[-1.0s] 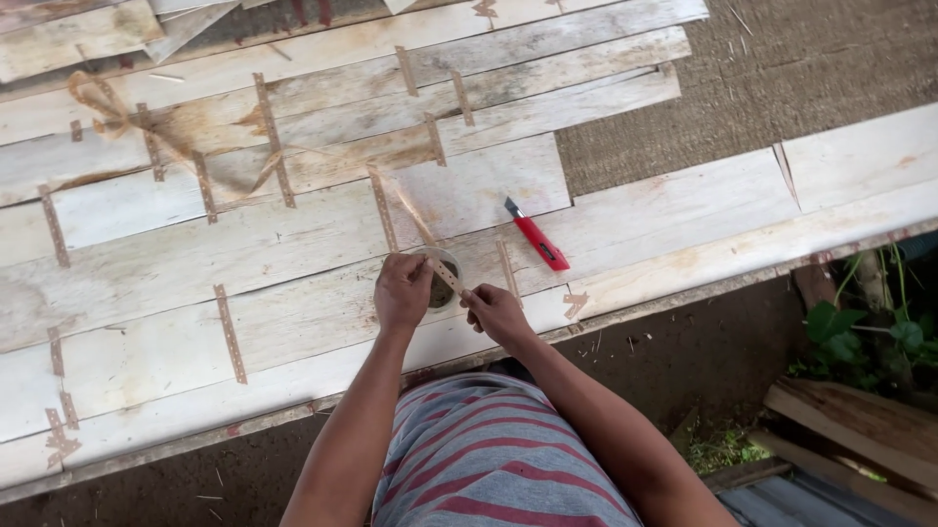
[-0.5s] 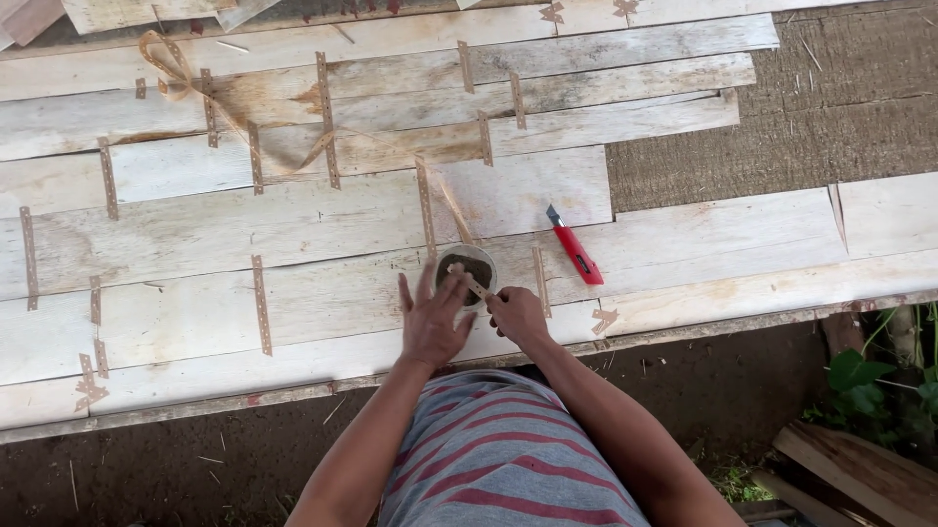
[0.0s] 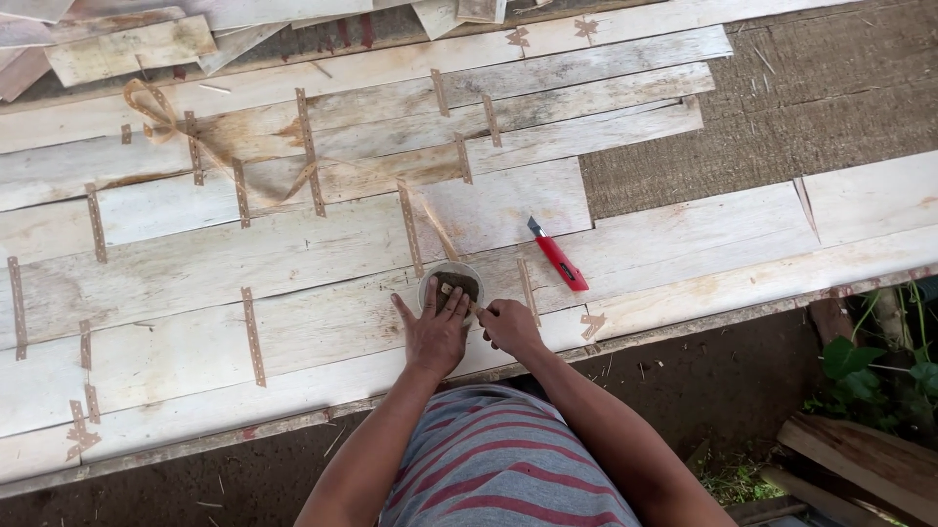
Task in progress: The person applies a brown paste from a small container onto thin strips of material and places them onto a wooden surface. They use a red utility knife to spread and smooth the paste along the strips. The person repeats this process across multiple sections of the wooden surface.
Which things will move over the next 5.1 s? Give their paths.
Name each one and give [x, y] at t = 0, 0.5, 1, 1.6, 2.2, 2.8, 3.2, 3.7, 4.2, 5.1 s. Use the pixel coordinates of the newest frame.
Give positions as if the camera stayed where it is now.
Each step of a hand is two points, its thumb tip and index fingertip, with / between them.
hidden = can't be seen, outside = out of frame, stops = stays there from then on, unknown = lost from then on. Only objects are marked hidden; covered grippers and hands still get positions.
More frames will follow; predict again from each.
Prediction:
small round container of brown paste: [453, 288] [426, 282] [409, 289] stops
long tan paper tape strip: [443, 239] [469, 294] [451, 270] [483, 287] [484, 274] [487, 279] [487, 279] [492, 281] [495, 284] [493, 291]
red utility knife: [558, 256] [558, 256] [558, 256] [572, 253] [596, 235] stops
left hand: [469, 323]/[467, 296] [445, 310]/[442, 284] [500, 320]/[506, 296] [569, 267]/[565, 267] [560, 287]/[562, 281] [564, 316]/[584, 295] [577, 322]/[592, 303] [594, 342]/[594, 307] [595, 359]/[599, 314] [590, 363]/[598, 314]
right hand: [481, 313]/[481, 324] [527, 321]/[517, 329] [557, 324]/[546, 323] [600, 322]/[599, 310] [590, 321]/[583, 332] [599, 333]/[591, 343] [600, 336]/[592, 345] [600, 340]/[592, 347] stops

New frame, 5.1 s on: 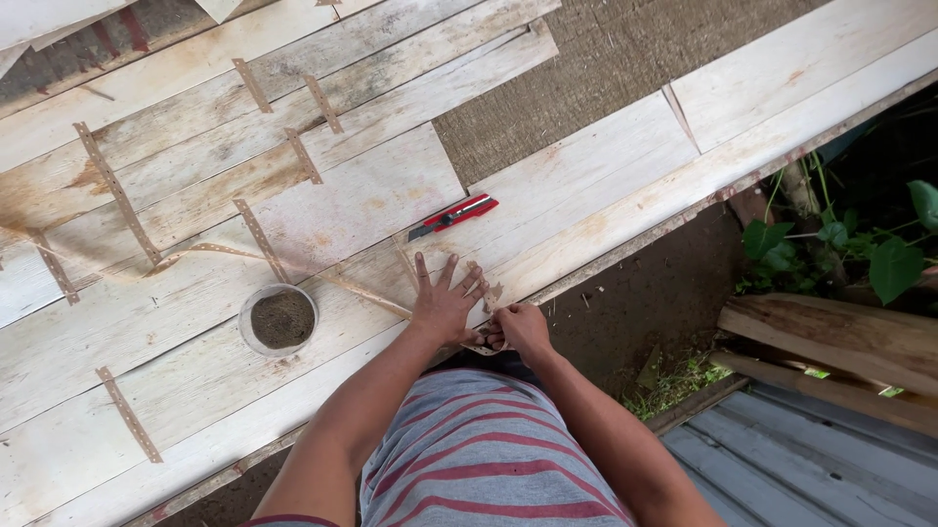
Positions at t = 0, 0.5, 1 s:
right hand: [494, 313]/[490, 323] [502, 313]/[502, 325] [477, 246]/[468, 218]

